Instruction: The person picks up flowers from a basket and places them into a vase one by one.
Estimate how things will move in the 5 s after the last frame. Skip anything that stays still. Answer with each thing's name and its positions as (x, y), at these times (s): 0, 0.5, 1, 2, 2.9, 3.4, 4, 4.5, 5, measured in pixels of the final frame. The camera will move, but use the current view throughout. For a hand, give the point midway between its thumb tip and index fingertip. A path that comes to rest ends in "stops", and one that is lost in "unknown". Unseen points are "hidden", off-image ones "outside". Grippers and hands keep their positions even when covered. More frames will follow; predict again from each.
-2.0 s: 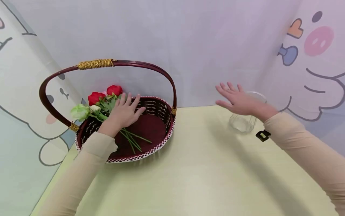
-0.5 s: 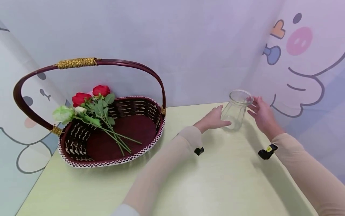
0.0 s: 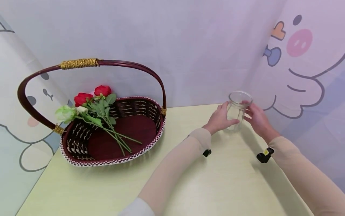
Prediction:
clear glass vase: (236, 112) (235, 111) (232, 112) (214, 122) (195, 136) (189, 139) stops
left hand: (236, 111) (233, 114) (228, 115) (210, 126) (191, 140) (185, 144) (183, 140) (149, 123) (101, 116)
right hand: (247, 102) (245, 105) (242, 108) (218, 121) (197, 137) (191, 141) (191, 135) (190, 134) (189, 138)

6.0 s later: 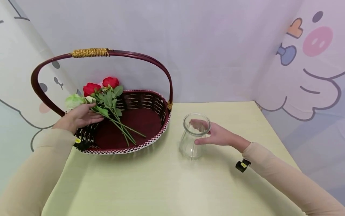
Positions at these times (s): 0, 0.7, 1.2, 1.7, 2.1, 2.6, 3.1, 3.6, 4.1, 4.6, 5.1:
pale green rose: (102, 112) (108, 113) (104, 116) (105, 116) (103, 115) (100, 114) (99, 110) hidden (123, 95) (136, 94) (149, 96)
left hand: (90, 105) (96, 107) (97, 112) (99, 113) (102, 115) (108, 118) (106, 109) (112, 103) (129, 97) (145, 101) (163, 107)

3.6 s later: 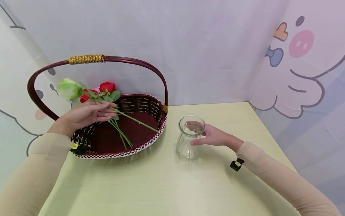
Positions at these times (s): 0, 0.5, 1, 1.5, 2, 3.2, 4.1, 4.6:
pale green rose: (102, 103) (115, 97) (128, 97) (142, 98) (159, 95) (191, 98) (198, 105) (202, 107)
left hand: (108, 107) (125, 100) (141, 104) (158, 109) (174, 105) (200, 110) (201, 122) (200, 124)

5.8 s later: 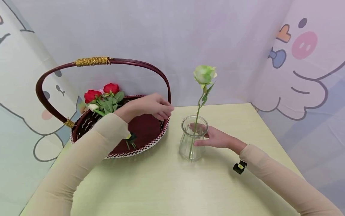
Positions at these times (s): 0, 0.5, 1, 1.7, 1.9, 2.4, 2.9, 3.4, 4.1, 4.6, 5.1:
white tulip: (104, 115) (104, 115) (104, 115) (104, 115) (104, 115) (109, 117) (109, 119) (108, 119) (109, 112) (118, 111) (128, 104)
left hand: (173, 110) (130, 101) (113, 112) (117, 127) (119, 125) (116, 123) (117, 127) (116, 125) (118, 116) (124, 113) (135, 108)

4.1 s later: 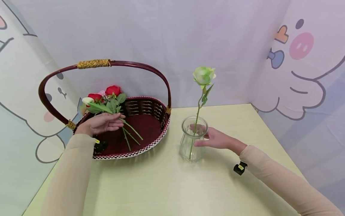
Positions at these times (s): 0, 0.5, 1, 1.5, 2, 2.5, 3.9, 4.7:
white tulip: (109, 112) (116, 110) (124, 104) (133, 102) (138, 99) (145, 98) (166, 105) (179, 104)
left hand: (119, 117) (125, 114) (135, 109) (148, 108) (155, 107) (161, 108) (181, 121) (191, 120)

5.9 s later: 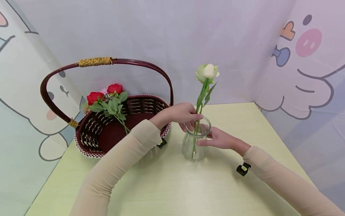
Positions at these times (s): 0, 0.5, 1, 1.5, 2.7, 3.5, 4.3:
white tulip: (198, 107) (201, 110) (201, 114) stops
left hand: (200, 123) (200, 125) (199, 127) (199, 125) (133, 109) (120, 115) (123, 121)

